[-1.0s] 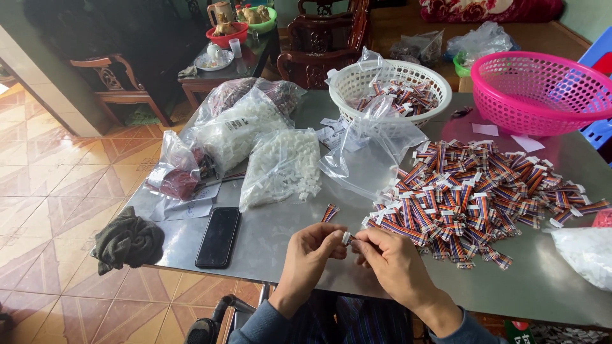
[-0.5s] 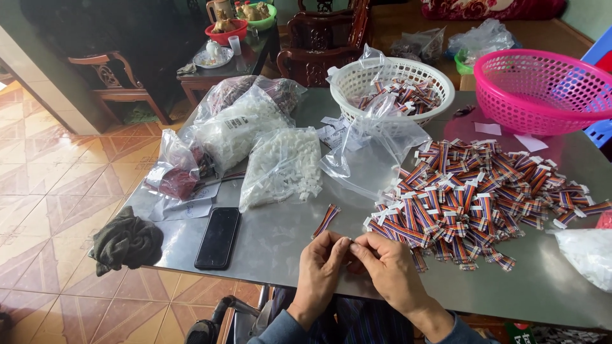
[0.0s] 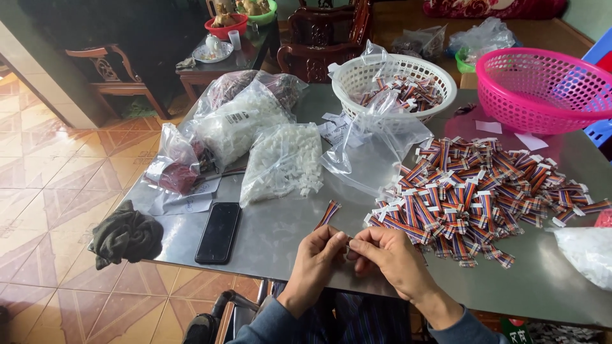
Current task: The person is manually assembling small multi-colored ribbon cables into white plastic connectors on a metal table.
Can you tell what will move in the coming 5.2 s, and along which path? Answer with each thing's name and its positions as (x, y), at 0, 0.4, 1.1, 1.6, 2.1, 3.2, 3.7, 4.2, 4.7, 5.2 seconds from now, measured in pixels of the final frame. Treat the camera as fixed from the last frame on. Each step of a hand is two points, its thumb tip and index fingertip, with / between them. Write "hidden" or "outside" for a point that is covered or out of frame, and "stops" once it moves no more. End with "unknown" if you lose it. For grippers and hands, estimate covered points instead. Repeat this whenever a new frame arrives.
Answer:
multi-colored ribbon cable: (351, 252) (354, 246) (377, 253) (383, 232) hidden hidden hidden hidden hidden hidden
multi-colored ribbon cable: (326, 216) (326, 216) (326, 214) (349, 232) (358, 221) (360, 247) (353, 267) (360, 270) (367, 276) (356, 239)
small white plastic connector: (348, 241) (353, 235) (361, 225) (369, 222) hidden hidden hidden hidden hidden hidden
left hand: (345, 233)/(343, 250) (350, 232)/(345, 250) (319, 226)/(312, 226) (338, 231)/(336, 231) (357, 246)/(356, 251) (356, 266)/(354, 274) (355, 239)/(349, 246) (359, 244)/(355, 247) (364, 246)/(357, 252) (351, 229)/(348, 239)
right hand: (348, 243)/(350, 255) (349, 244)/(354, 259) (362, 234)/(364, 249) (363, 234)/(365, 210) (353, 238)/(353, 242) (354, 237)/(355, 241) (344, 249)/(349, 258) (347, 253)/(359, 261) (349, 257)/(371, 267) (353, 236)/(351, 247)

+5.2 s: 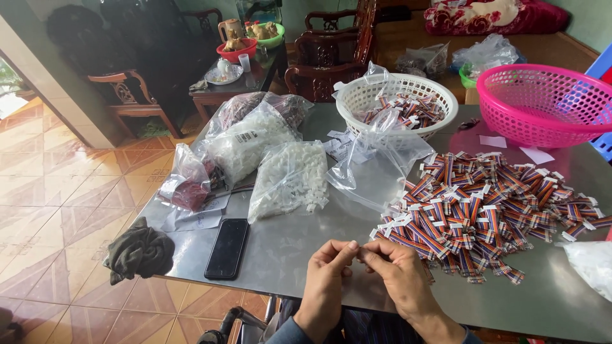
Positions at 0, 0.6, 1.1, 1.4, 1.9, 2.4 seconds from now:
multi-colored ribbon cable: (361, 254) (371, 239) (377, 241) (371, 241) (366, 246) (361, 254)
small white plastic connector: hidden hidden (296, 225) (301, 224) (343, 244) (351, 247)
left hand: (356, 244)/(354, 254) (309, 206)/(310, 202) (297, 232)/(307, 224) (306, 227)/(308, 222) (346, 247)/(349, 241) (347, 245)/(356, 239)
right hand: (359, 251)/(357, 262) (373, 243)/(372, 252) (377, 242)/(377, 251) (373, 244)/(373, 255) (369, 250)/(372, 261) (362, 256)/(361, 263)

